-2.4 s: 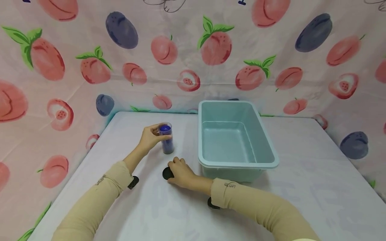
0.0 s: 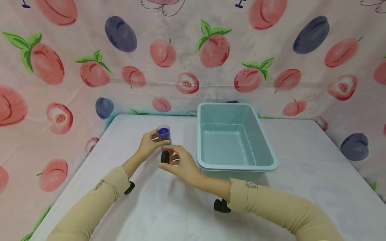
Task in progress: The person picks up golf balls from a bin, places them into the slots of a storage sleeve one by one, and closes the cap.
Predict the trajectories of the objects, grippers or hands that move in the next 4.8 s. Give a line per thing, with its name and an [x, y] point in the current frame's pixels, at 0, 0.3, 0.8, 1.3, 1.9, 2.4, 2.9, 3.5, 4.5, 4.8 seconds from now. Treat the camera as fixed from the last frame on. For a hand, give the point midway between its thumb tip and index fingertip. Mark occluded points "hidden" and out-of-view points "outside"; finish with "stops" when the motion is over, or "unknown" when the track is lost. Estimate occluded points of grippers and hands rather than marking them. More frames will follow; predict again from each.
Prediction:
black round cap: [165, 158] [165, 154] [165, 134] [163, 118] [155, 112] [157, 118] [158, 126] [161, 127] stops
right hand: [162, 156] [163, 155] [164, 136] [161, 120] [154, 113] [157, 121] [159, 130] [163, 130] stops

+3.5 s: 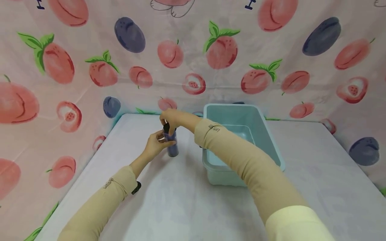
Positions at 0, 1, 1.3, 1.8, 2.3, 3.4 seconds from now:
left hand: [174, 137] [174, 137] [174, 137] [169, 131] [162, 134] [165, 138]
right hand: [169, 130] [169, 131] [169, 132] [174, 129] [183, 131] [184, 134]

